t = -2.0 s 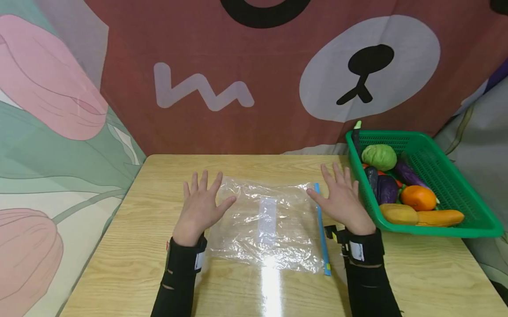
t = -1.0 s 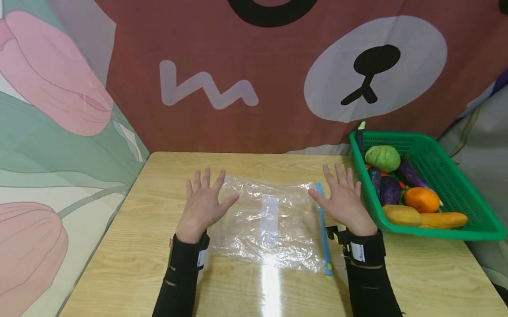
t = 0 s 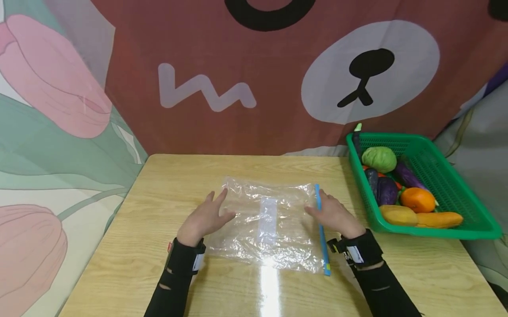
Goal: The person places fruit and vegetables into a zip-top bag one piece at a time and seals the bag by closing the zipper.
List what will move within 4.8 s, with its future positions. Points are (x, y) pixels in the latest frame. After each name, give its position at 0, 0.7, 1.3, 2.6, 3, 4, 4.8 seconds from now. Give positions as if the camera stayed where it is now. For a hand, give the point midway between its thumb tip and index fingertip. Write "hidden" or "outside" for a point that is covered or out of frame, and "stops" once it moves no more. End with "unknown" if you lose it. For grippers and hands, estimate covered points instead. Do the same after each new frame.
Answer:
clear zip-top bag with blue zipper: (268, 225) (268, 225) (269, 226) (253, 211) (251, 206) (245, 202) (245, 204)
left hand: (233, 201) (236, 205) (235, 206) (284, 202) (298, 204) (290, 198) (284, 194)
right hand: (315, 198) (318, 216) (316, 217) (304, 201) (299, 201) (289, 195) (297, 198)

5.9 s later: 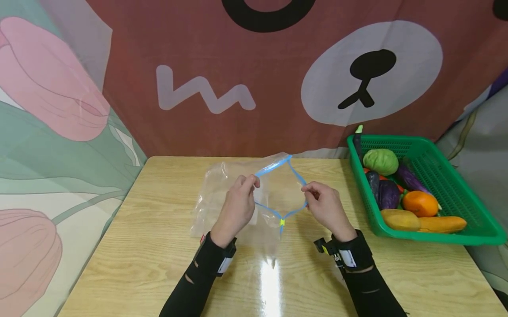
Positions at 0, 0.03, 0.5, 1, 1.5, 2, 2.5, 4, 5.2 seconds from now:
clear zip-top bag with blue zipper: (248, 203) (249, 202) (254, 199) (257, 196) (249, 204) (247, 203) (243, 202) stops
left hand: (257, 187) (257, 187) (260, 186) (259, 184) (278, 186) (276, 182) (270, 179) stops
right hand: (306, 191) (306, 191) (309, 190) (315, 188) (312, 191) (336, 181) (362, 174) (378, 181) (374, 176)

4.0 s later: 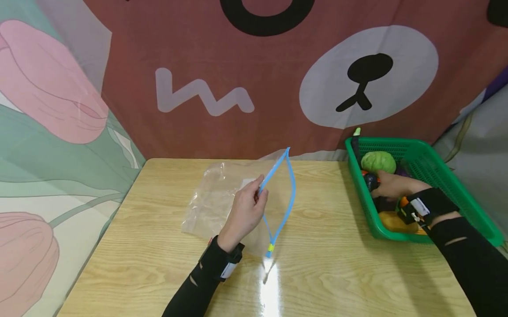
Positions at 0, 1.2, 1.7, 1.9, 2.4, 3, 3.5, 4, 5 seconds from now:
slim dark eggplant with light green tip: (371, 183) (371, 184) (382, 169) (371, 172) (330, 199) (317, 216) (305, 220) (291, 217) (277, 219)
right hand: (376, 183) (372, 178) (386, 148) (377, 145) (331, 166) (297, 191) (283, 210) (282, 212) (276, 233)

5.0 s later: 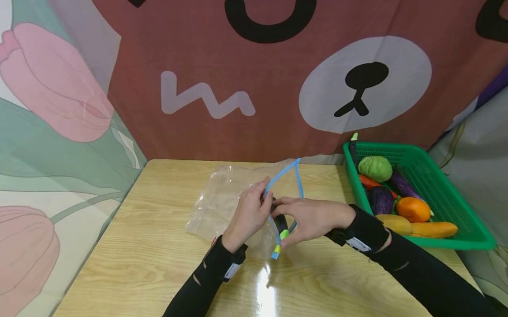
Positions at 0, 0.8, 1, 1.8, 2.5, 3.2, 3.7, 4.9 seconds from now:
slim dark eggplant with light green tip: (276, 216) (248, 206) (231, 208) stops
yellow-brown potato: (395, 225) (395, 225) (395, 225) (395, 225) (395, 225) (395, 225) hidden (374, 192)
right hand: (275, 231) (288, 211) (297, 203) (366, 183) (378, 203) (378, 216) unknown

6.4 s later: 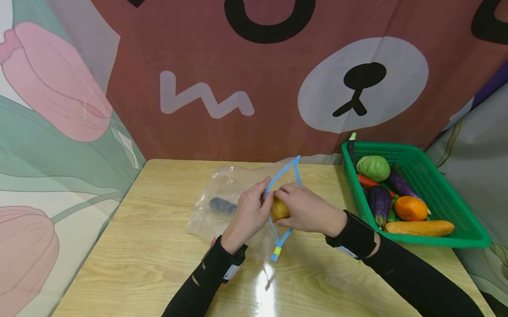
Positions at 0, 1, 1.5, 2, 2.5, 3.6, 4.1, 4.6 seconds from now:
yellow-brown potato: (280, 209) (269, 219) (269, 219) (269, 219) hidden hidden hidden hidden
right hand: (276, 211) (290, 203) (340, 194) (375, 190) (385, 205) unknown

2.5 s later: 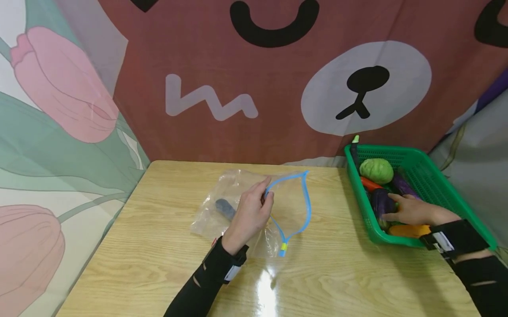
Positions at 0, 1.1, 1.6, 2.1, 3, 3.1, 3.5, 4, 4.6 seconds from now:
plump purple eggplant: (383, 207) hidden hidden hidden (386, 197) (387, 195) (390, 188) (358, 189) (303, 204)

